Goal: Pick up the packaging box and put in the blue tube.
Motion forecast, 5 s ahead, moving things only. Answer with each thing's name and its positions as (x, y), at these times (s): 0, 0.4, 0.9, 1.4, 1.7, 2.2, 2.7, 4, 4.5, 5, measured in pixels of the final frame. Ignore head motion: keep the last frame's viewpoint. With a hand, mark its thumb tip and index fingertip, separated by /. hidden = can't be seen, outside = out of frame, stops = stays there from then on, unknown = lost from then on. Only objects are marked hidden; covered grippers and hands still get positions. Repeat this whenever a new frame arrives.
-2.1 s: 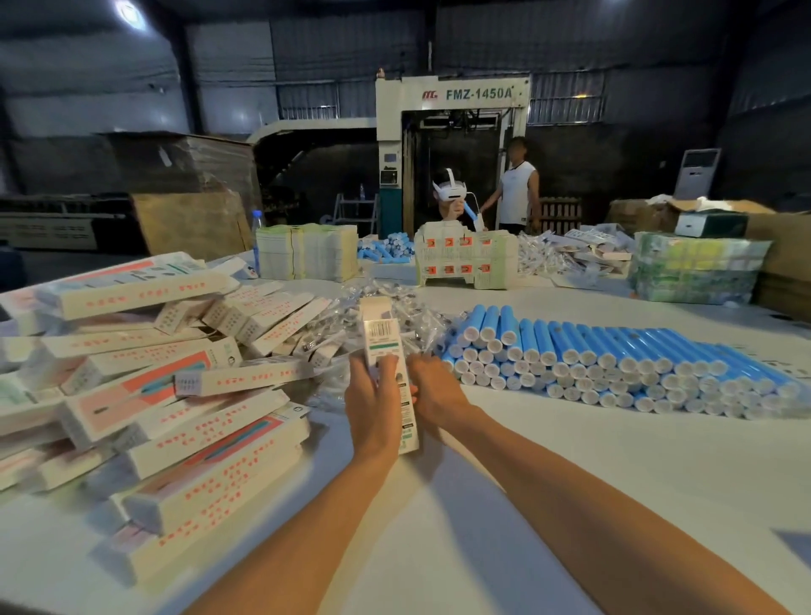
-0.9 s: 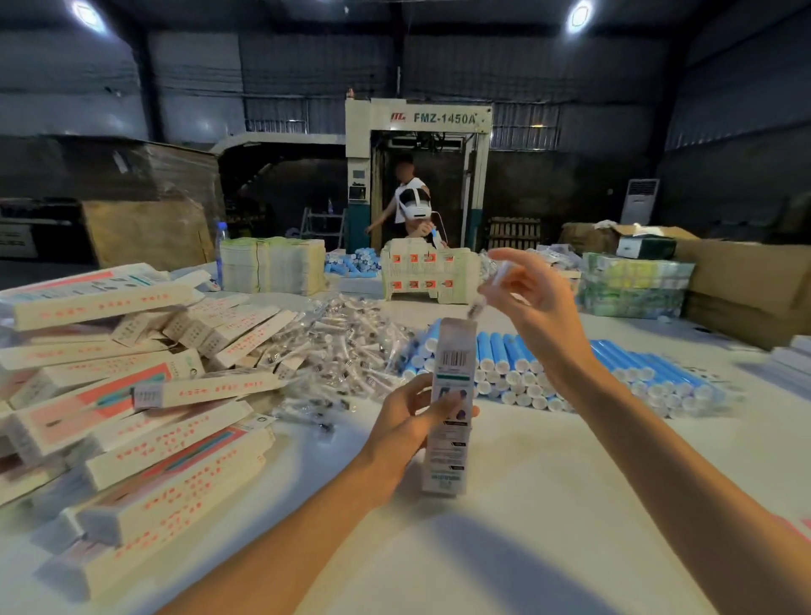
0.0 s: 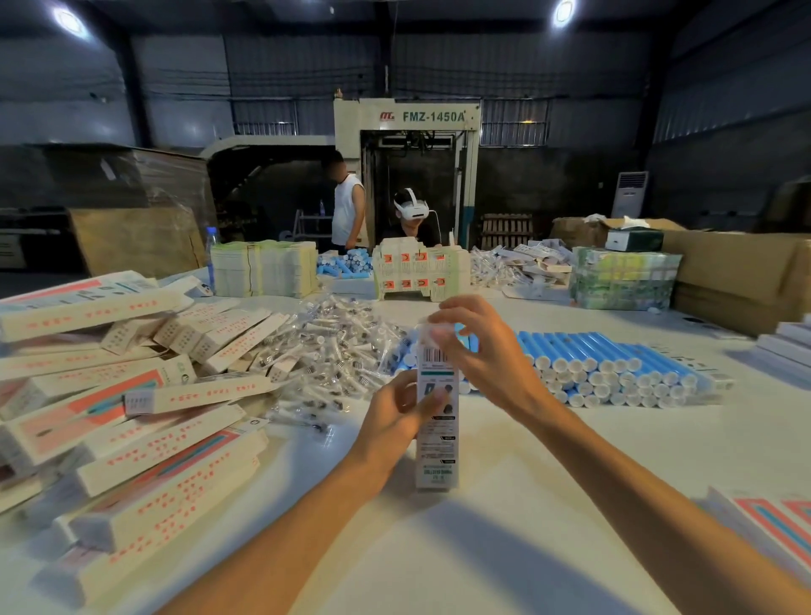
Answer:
white and pink packaging box: (437, 412) (435, 405) (435, 406) (435, 413) (434, 413) (435, 413) (434, 416) outside outside outside
left hand: (448, 390)/(438, 374) (442, 386)/(422, 337) (444, 386)/(423, 338) (448, 390)/(423, 336) (450, 395)/(413, 336) (450, 393)/(415, 336) (444, 392)/(414, 343) (456, 459)/(470, 450) (441, 462)/(451, 458) (453, 468)/(465, 461)
right hand: (434, 331)/(429, 326) (443, 369)/(443, 342) (451, 326)/(448, 310) (449, 331)/(445, 336) (443, 338)/(439, 336) (452, 352)/(443, 342) (454, 360)/(441, 346) outside outside outside

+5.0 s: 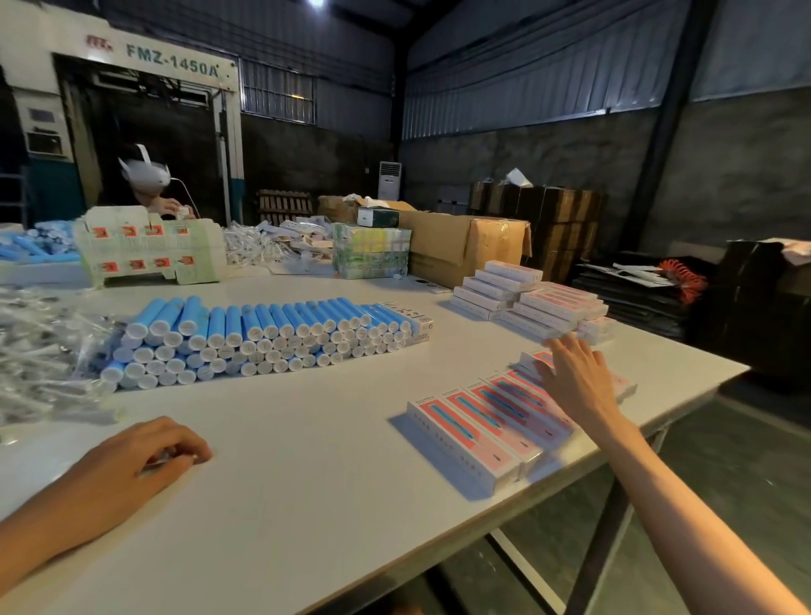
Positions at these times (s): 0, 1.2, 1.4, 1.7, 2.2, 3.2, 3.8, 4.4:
white and pink packaging box: outside outside outside outside outside outside (34, 380) (18, 388)
blue tube: hidden hidden hidden hidden hidden (204, 284) (165, 235) (107, 304)
left hand: (185, 462)/(201, 449) outside outside outside (75, 389)/(14, 337) (76, 377)/(68, 360) (129, 383)/(112, 353) (106, 373)/(102, 350)
right hand: (535, 361)/(543, 343) (170, 400)/(157, 406) (165, 403)/(152, 408) (160, 405)/(146, 408) (170, 386)/(154, 383) (201, 296)/(221, 293) (151, 233)/(168, 216) (94, 314)/(88, 283)

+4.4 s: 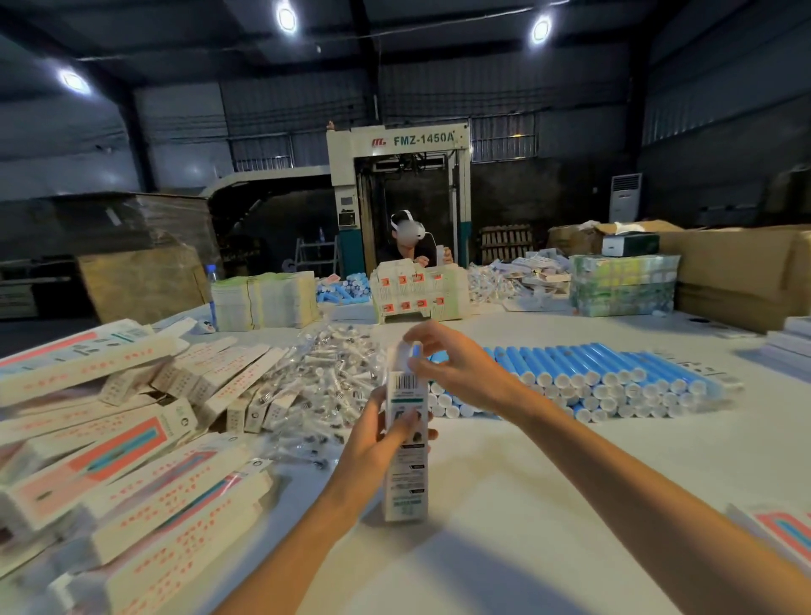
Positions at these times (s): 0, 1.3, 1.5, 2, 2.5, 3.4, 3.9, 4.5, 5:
white and pink packaging box: (407, 437) (435, 451) (440, 452) (437, 451) (440, 456) (459, 459) (442, 464) (437, 463) (427, 463)
wrapped toothbrush head: hidden (481, 314) (460, 339) hidden hidden hidden hidden hidden hidden
left hand: (415, 409)/(410, 387) (446, 429)/(435, 407) (452, 433)/(441, 407) (446, 424)/(416, 378) (447, 429)/(423, 378) (467, 427)/(446, 379) (482, 450)/(434, 379) (472, 445)/(423, 374) (458, 443)/(421, 379)
right hand: (408, 359)/(404, 334) (492, 308)/(503, 286) (463, 328)/(463, 305) (447, 356)/(446, 351) (448, 400)/(443, 384) (470, 365)/(459, 362) (459, 376)/(458, 376) (455, 382)/(454, 385) (445, 404)/(438, 382)

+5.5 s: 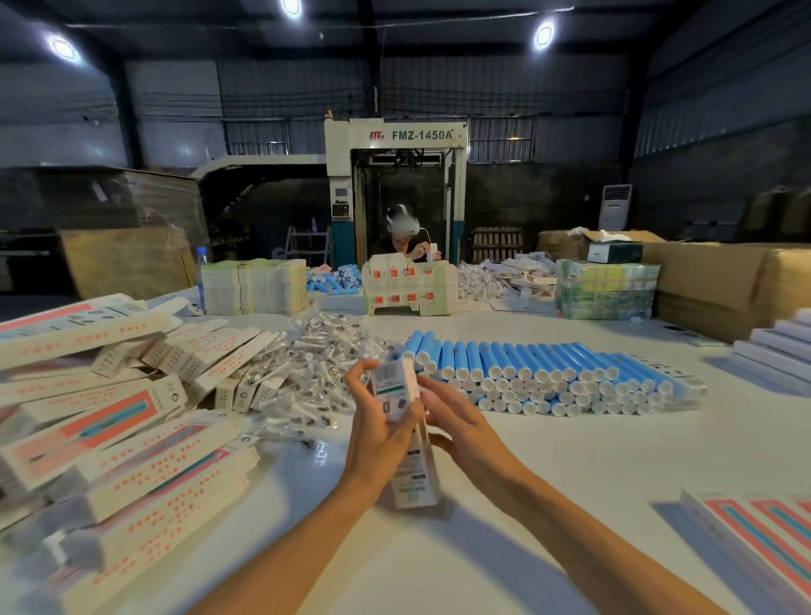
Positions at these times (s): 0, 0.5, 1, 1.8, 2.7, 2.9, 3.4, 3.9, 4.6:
white and pink packaging box: (407, 434) (464, 421) outside outside hidden hidden hidden hidden hidden
white and pink packaging box: (84, 334) (84, 334) hidden hidden (155, 435) (193, 454) (350, 335) (396, 414) (360, 387)
left hand: (422, 395)/(382, 364) (424, 404)/(436, 409) (458, 471)/(477, 470) (457, 478)/(474, 481) (247, 417)/(210, 389) (245, 437)/(196, 433) (310, 333)/(281, 346) (378, 375)/(386, 384) (392, 385)/(396, 375)
right hand: (422, 393)/(412, 372) (473, 415)/(463, 398) outside outside (442, 437)/(435, 444) (438, 442)/(429, 448) (428, 442)/(422, 450) (446, 360)/(445, 353) (439, 331)/(449, 321)

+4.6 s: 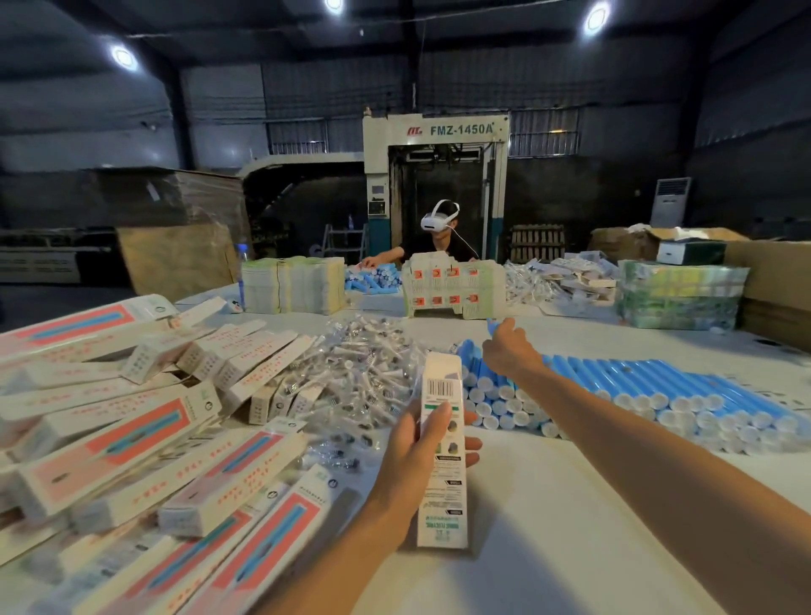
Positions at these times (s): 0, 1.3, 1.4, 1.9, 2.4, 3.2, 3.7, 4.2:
white and pink packaging box: (442, 454) (442, 465) (422, 456) (374, 437) (408, 448) (492, 457) (508, 464) (506, 460)
wrapped toothbrush head: hidden hidden hidden hidden hidden (568, 360) (518, 346) hidden
left hand: (448, 409)/(451, 396) (449, 411)/(459, 404) (424, 406)/(431, 402) (365, 389)/(367, 398) (414, 400)/(416, 397) (502, 418)/(492, 399) (522, 426)/(512, 404) (518, 424)/(502, 403)
right hand: (495, 342)/(506, 330) (465, 373)/(460, 363) (465, 377)/(458, 373) (367, 423)/(359, 439) (416, 426)/(402, 425) (565, 370)/(581, 325) (519, 357)/(521, 316) (534, 374)/(532, 354)

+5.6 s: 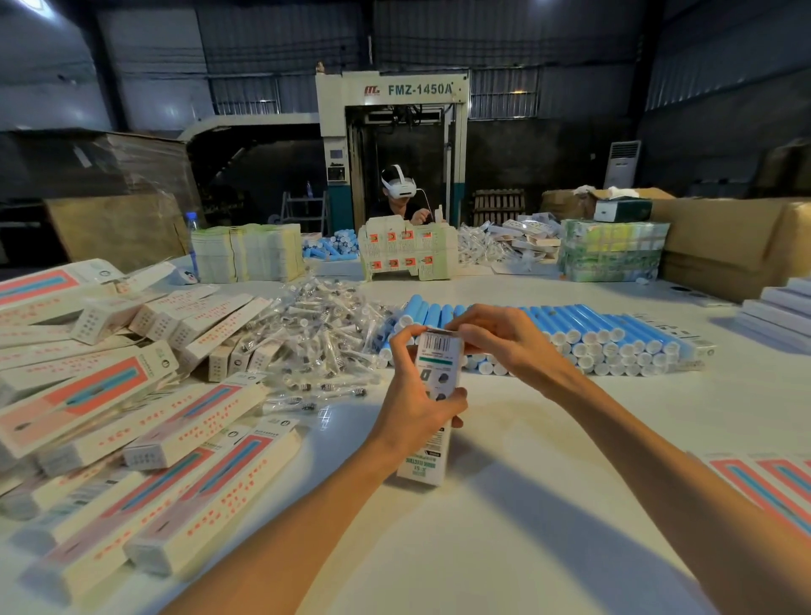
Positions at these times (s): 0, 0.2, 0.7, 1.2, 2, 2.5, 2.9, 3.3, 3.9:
white and pink packaging box: (432, 406) (433, 405) (432, 406) (423, 401) (415, 388) (630, 378) outside outside hidden
left hand: (464, 393)/(429, 328) (466, 399)/(438, 329) (465, 403)/(431, 321) (455, 395)/(421, 321) (417, 347)/(386, 332) (455, 382)/(456, 363) (480, 425)/(498, 421) (481, 434)/(498, 442) (357, 400)/(348, 389)
right hand: (457, 328)/(448, 334) (456, 327)/(454, 328) (454, 328)/(444, 331) (444, 350)/(442, 336) (419, 370)/(404, 351) (627, 391)/(631, 362) outside outside (467, 418)/(453, 414)

